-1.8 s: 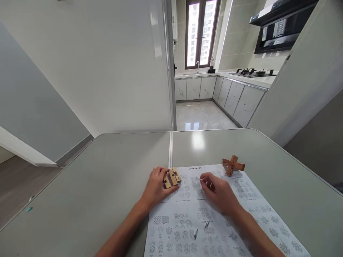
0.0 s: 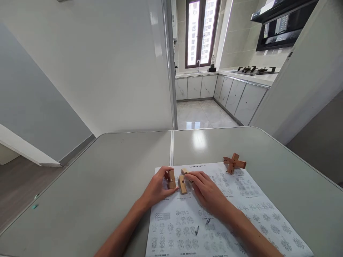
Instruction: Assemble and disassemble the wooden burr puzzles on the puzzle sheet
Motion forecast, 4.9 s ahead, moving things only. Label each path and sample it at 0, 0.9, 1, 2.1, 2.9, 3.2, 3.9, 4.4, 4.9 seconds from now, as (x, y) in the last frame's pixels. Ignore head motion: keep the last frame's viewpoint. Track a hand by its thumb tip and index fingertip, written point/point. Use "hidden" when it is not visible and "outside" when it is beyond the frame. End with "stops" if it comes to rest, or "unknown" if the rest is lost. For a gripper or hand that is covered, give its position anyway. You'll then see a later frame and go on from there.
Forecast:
light wooden notched puzzle piece: (171, 179) (171, 176) (171, 177) (172, 180) (174, 186) stops
light wooden notched puzzle piece: (182, 184) (182, 184) (182, 184) (182, 184) (183, 185) (180, 179) (172, 174) (183, 192) (185, 205)
light wooden notched puzzle piece: (185, 173) (192, 175) (191, 176) (195, 173) (194, 173) (193, 173) (190, 181) (196, 189) (192, 198)
left hand: (178, 189)/(175, 172) (178, 185)/(174, 167) (179, 186)/(174, 167) (181, 192)/(175, 173) (189, 197)/(184, 175) (186, 191)/(179, 170) (164, 168)/(179, 178) (176, 178)/(189, 204) (185, 190)/(197, 212)
right hand: (196, 185)/(184, 176) (195, 177)/(192, 175) (195, 176)/(192, 175) (199, 172)/(194, 175) (198, 174)/(193, 175) (198, 174)/(192, 175) (196, 180)/(190, 177) (197, 187)/(195, 191) (192, 194)/(197, 199)

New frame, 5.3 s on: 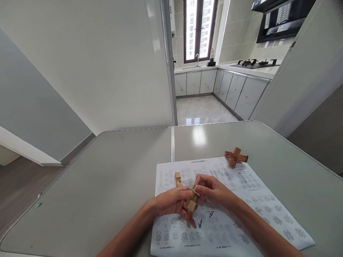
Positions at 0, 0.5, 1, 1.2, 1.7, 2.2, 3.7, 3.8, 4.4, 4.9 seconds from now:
light wooden notched puzzle piece: (178, 180) (178, 180) (178, 180) (178, 180) (182, 179) (184, 179) (194, 172) (194, 173) stops
light wooden notched puzzle piece: (190, 203) (190, 203) (190, 204) (191, 203) (175, 188) (173, 184) (182, 181) (183, 181) (187, 186) (188, 185)
light wooden notched puzzle piece: (195, 193) (195, 191) (194, 192) (193, 191) (183, 189) (180, 185) (187, 181) (188, 181) (192, 185) (190, 183)
left hand: (194, 193)/(205, 202) (194, 195)/(203, 207) (193, 196)/(203, 206) (189, 195)/(204, 205) (170, 184)/(188, 197) (169, 176)/(186, 192) (179, 175)/(192, 181) (179, 175)/(192, 181) (184, 179)/(196, 187) (185, 182)/(198, 187)
right hand: (194, 188)/(198, 192) (196, 191)/(190, 189) (194, 190)/(189, 189) (197, 181)/(188, 184) (188, 199)/(180, 189) (189, 194)/(186, 187) (199, 174)/(195, 176) (199, 175)/(197, 178) (196, 179)/(197, 180) (198, 181)/(196, 180)

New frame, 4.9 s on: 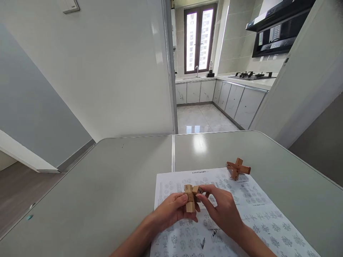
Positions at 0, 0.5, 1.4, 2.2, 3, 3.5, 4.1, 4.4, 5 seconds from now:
light wooden notched puzzle piece: (197, 190) (195, 189) (193, 186) (191, 187) (189, 190) (189, 197) (195, 183) (213, 170) (221, 170)
light wooden notched puzzle piece: (190, 198) (189, 199) (187, 187) (185, 191) (185, 193) (185, 198) (195, 183) (213, 170) (221, 170)
light wooden notched puzzle piece: (192, 196) (189, 192) (189, 187) (188, 191) (191, 197) (190, 201) (195, 183) (213, 170) (221, 170)
left hand: (187, 195)/(201, 201) (187, 195)/(201, 199) (188, 190)/(191, 201) (194, 201)/(187, 187) (193, 209)/(189, 184) (191, 213)/(191, 185) (190, 201)/(185, 176) (190, 196)/(188, 183) (189, 197)/(190, 193)
right hand: (201, 194)/(199, 193) (200, 194)/(194, 189) (196, 191)/(193, 188) (194, 193)/(193, 194) (197, 190)/(192, 185) (195, 192)/(193, 198) (203, 179)/(204, 191) (214, 173)/(214, 177) (219, 172)/(221, 172)

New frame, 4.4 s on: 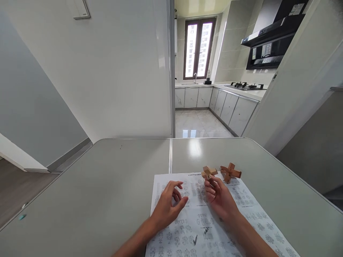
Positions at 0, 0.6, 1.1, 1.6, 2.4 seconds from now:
light wooden notched puzzle piece: (209, 173) (216, 174) (216, 173) (217, 173) (213, 171)
light wooden notched puzzle piece: (209, 173) (216, 174) (216, 173) (217, 173) (213, 171)
light wooden notched puzzle piece: (209, 173) (216, 174) (216, 173) (217, 173) (213, 171)
left hand: (187, 197)/(185, 185) (186, 198)/(187, 194) (185, 199)/(187, 195) (181, 192)/(183, 192) (175, 189)/(178, 189)
right hand: (210, 176)/(210, 180) (214, 176)/(216, 176) (216, 175)/(217, 175) (217, 176)/(218, 175) (210, 174)/(207, 177)

